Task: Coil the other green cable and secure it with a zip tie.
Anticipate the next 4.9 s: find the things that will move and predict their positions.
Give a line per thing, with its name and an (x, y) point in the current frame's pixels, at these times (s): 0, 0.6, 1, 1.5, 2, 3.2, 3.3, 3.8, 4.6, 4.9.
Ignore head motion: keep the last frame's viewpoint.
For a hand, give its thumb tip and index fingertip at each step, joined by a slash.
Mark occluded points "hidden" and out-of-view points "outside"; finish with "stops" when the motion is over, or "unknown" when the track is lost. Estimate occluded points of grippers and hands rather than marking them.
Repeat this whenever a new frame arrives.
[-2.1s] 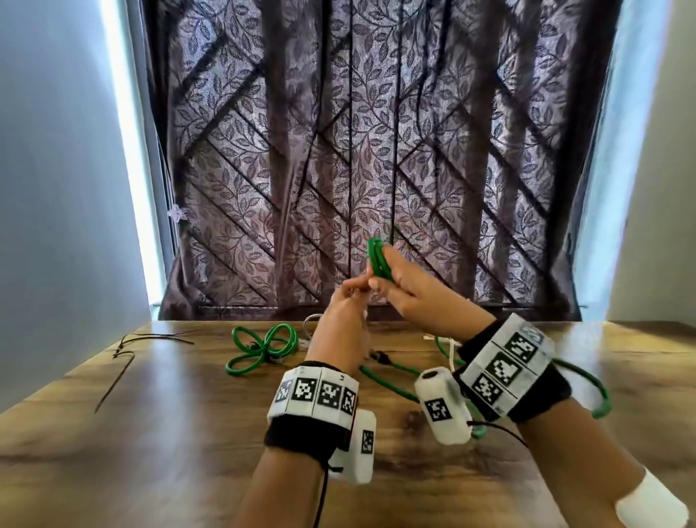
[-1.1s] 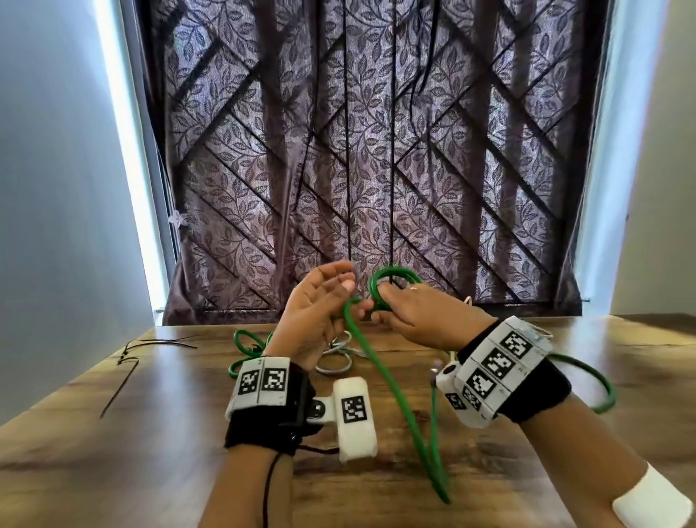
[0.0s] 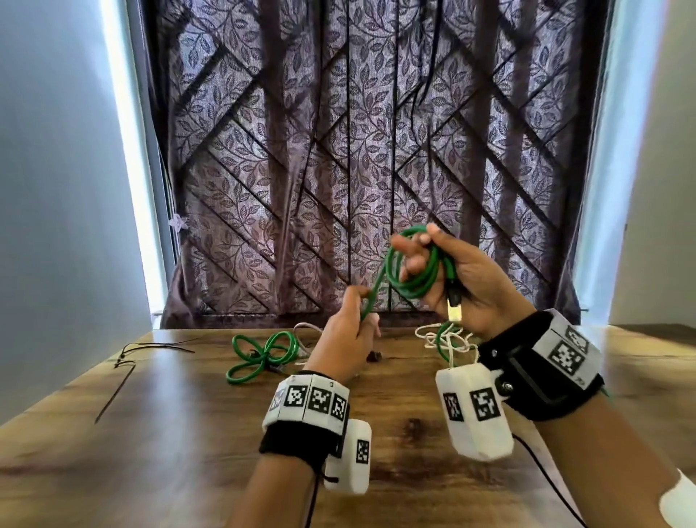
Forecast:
green cable with black plugs: (411, 265) (390, 317) (389, 297) (423, 263) (391, 345) (376, 330) (376, 321) (363, 334) (355, 326) (351, 324)
left hand: (375, 312)/(375, 299) (419, 337)/(401, 333) (365, 285)/(364, 302) (423, 339)/(429, 327) (383, 286)/(373, 295) (363, 308)/(367, 296) (360, 299)/(368, 286) (326, 272)/(350, 295) (331, 278)/(346, 291) (326, 275)/(328, 283)
right hand: (429, 224)/(424, 239) (378, 305)/(389, 330) (407, 278)/(402, 295) (400, 281)/(396, 262) (378, 271)/(380, 319) (364, 297)/(361, 278) (371, 286)/(365, 271) (354, 299)/(341, 282) (351, 320)/(348, 273) (354, 305)/(339, 295)

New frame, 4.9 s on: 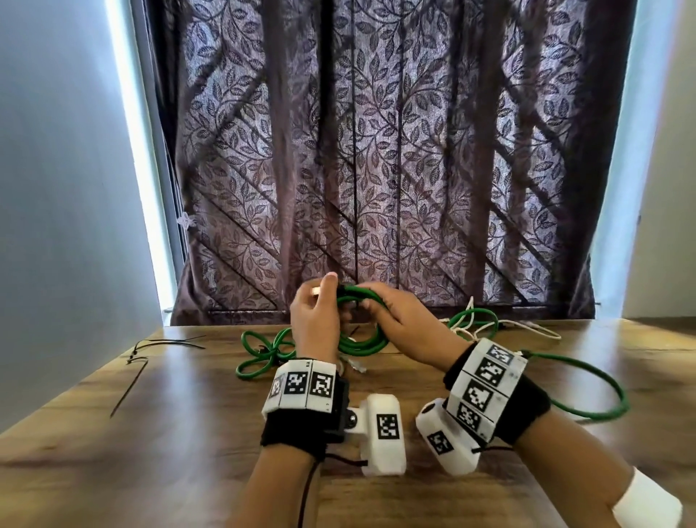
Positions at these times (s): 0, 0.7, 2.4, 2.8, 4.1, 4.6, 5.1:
green cable with black plugs: (359, 320) (362, 355) (60, 328) (71, 337) (119, 343) (123, 347) (128, 347)
black zip tie: (170, 342) (170, 342) (170, 342) (170, 342) (170, 342) (198, 338) (218, 305)
left hand: (333, 271)/(335, 280) (360, 317)/(361, 335) (29, 300)/(39, 327) (43, 308)/(48, 337) (102, 313)/(103, 342) (107, 315)/(104, 347) (112, 316)/(110, 347)
right hand: (362, 301)/(347, 291) (362, 329)/(344, 277) (129, 396)/(142, 392) (132, 406)/(131, 390) unknown

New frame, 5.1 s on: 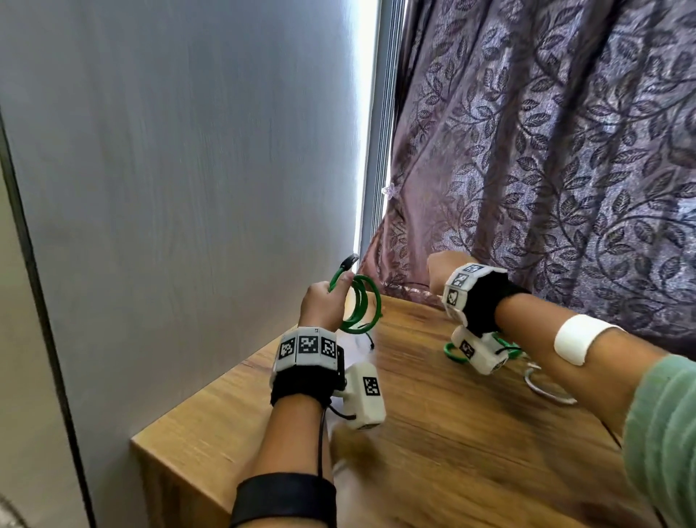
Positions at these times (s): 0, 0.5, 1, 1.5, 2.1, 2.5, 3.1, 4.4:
green cable with black plugs: (358, 302) (414, 308) (554, 345) (556, 354) (554, 359) (560, 364) (556, 349) (584, 356)
black zip tie: (449, 292) hidden hidden hidden outside hidden hidden hidden
left hand: (350, 270)/(344, 297) (406, 273)/(413, 294) (540, 301)/(538, 333) (547, 311)/(551, 336) (559, 320)/(540, 348) (567, 323)/(546, 350) (582, 321)/(551, 341) (568, 312)/(601, 340)
right hand: (431, 285)/(434, 278) (504, 284)/(512, 286) (562, 337)/(574, 325) (557, 333)/(569, 332) (552, 360)/(563, 352) (558, 355)/(578, 356) (560, 322)/(564, 329) (642, 284)/(570, 340)

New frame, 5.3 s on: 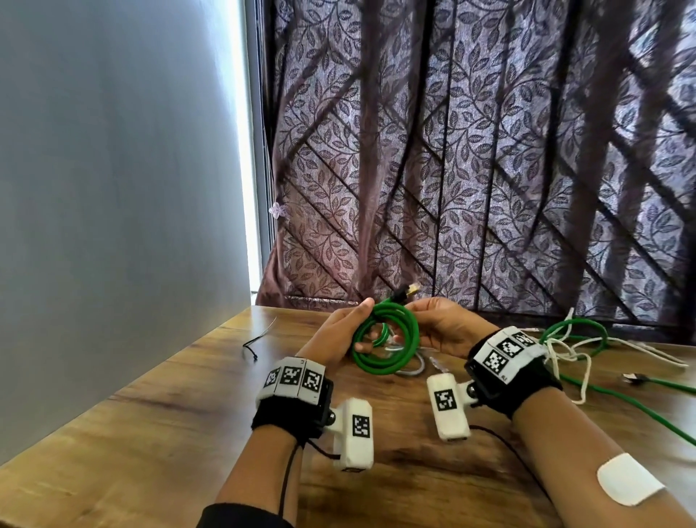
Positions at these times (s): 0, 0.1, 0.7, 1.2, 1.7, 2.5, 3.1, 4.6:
green cable with black plugs: (386, 337) (390, 340) (392, 343) (388, 337) (385, 340) (382, 330) (385, 340) (388, 352)
black zip tie: hidden hidden (379, 292) (398, 280) (463, 295) (445, 300) (441, 286) (427, 294)
left hand: (371, 298)/(387, 319) (378, 303)/(395, 320) (382, 309)/(392, 308) (369, 283)/(390, 297) (372, 294)/(391, 301) (362, 284)/(382, 291) (373, 287)/(390, 297) (385, 302)/(403, 315)
right hand: (399, 316)/(392, 320) (401, 315)/(396, 317) (400, 301)/(394, 292) (396, 287)/(409, 284) (494, 274)/(478, 270) (463, 272)/(452, 275) (442, 277)/(432, 283) (431, 278)/(422, 280)

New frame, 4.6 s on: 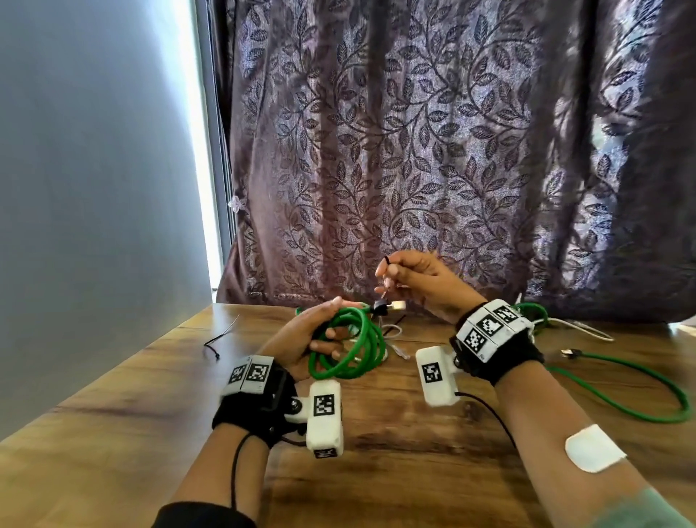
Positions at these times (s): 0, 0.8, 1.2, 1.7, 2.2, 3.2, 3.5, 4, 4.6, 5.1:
green cable with black plugs: (348, 343) (356, 344) (357, 345) (362, 356) (356, 356) (348, 350) (360, 361) (357, 362) (352, 355) (352, 357)
black zip tie: (385, 285) (357, 333) (349, 310) (354, 324) (348, 319) (374, 283) (398, 297) (365, 311) (362, 307) (353, 306)
left hand: (345, 295)/(362, 306) (349, 302)/(364, 305) (352, 302)/(363, 309) (361, 313)/(377, 321) (356, 317)/(364, 323) (349, 303)/(354, 313) (363, 310)/(365, 322) (355, 309)/(361, 323) (349, 307)/(357, 319) (348, 309)/(355, 320)
right hand: (389, 270)/(380, 272) (358, 301)/(354, 300) (360, 300)/(358, 300) (390, 282)/(385, 278) (346, 323)/(343, 314) (379, 283)/(365, 262) (397, 272)/(397, 268) (377, 307)/(369, 310) (362, 299)/(367, 300) (358, 304)/(355, 302)

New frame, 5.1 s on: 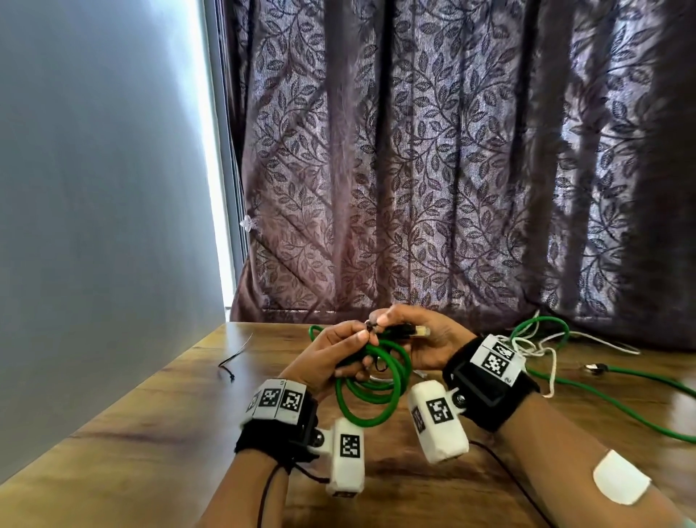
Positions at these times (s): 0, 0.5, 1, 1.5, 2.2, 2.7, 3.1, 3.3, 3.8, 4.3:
green cable with black plugs: (372, 380) (369, 388) (368, 381) (360, 361) (332, 323) (324, 306) (320, 308) (320, 309) (334, 322) (343, 328)
black zip tie: (371, 327) (380, 342) (373, 335) (358, 320) (329, 311) (319, 311) (324, 310) (322, 311) (330, 313) (335, 320)
left hand: (367, 330)/(374, 341) (374, 339)/(381, 350) (373, 335)/(376, 342) (358, 320)/(361, 329) (330, 307)/(328, 298) (311, 298)/(294, 287) (319, 311)/(309, 310) (319, 312)/(310, 311) (324, 315)/(316, 316) (332, 318)/(322, 320)
right hand: (376, 325)/(372, 321) (380, 343)/(385, 335) (378, 335)/(372, 327) (363, 316)/(356, 321) (336, 318)/(343, 320) (342, 313)/(354, 310) (342, 312)/(351, 310) (340, 304)/(353, 301) (343, 308)/(356, 306) (344, 316)/(352, 315)

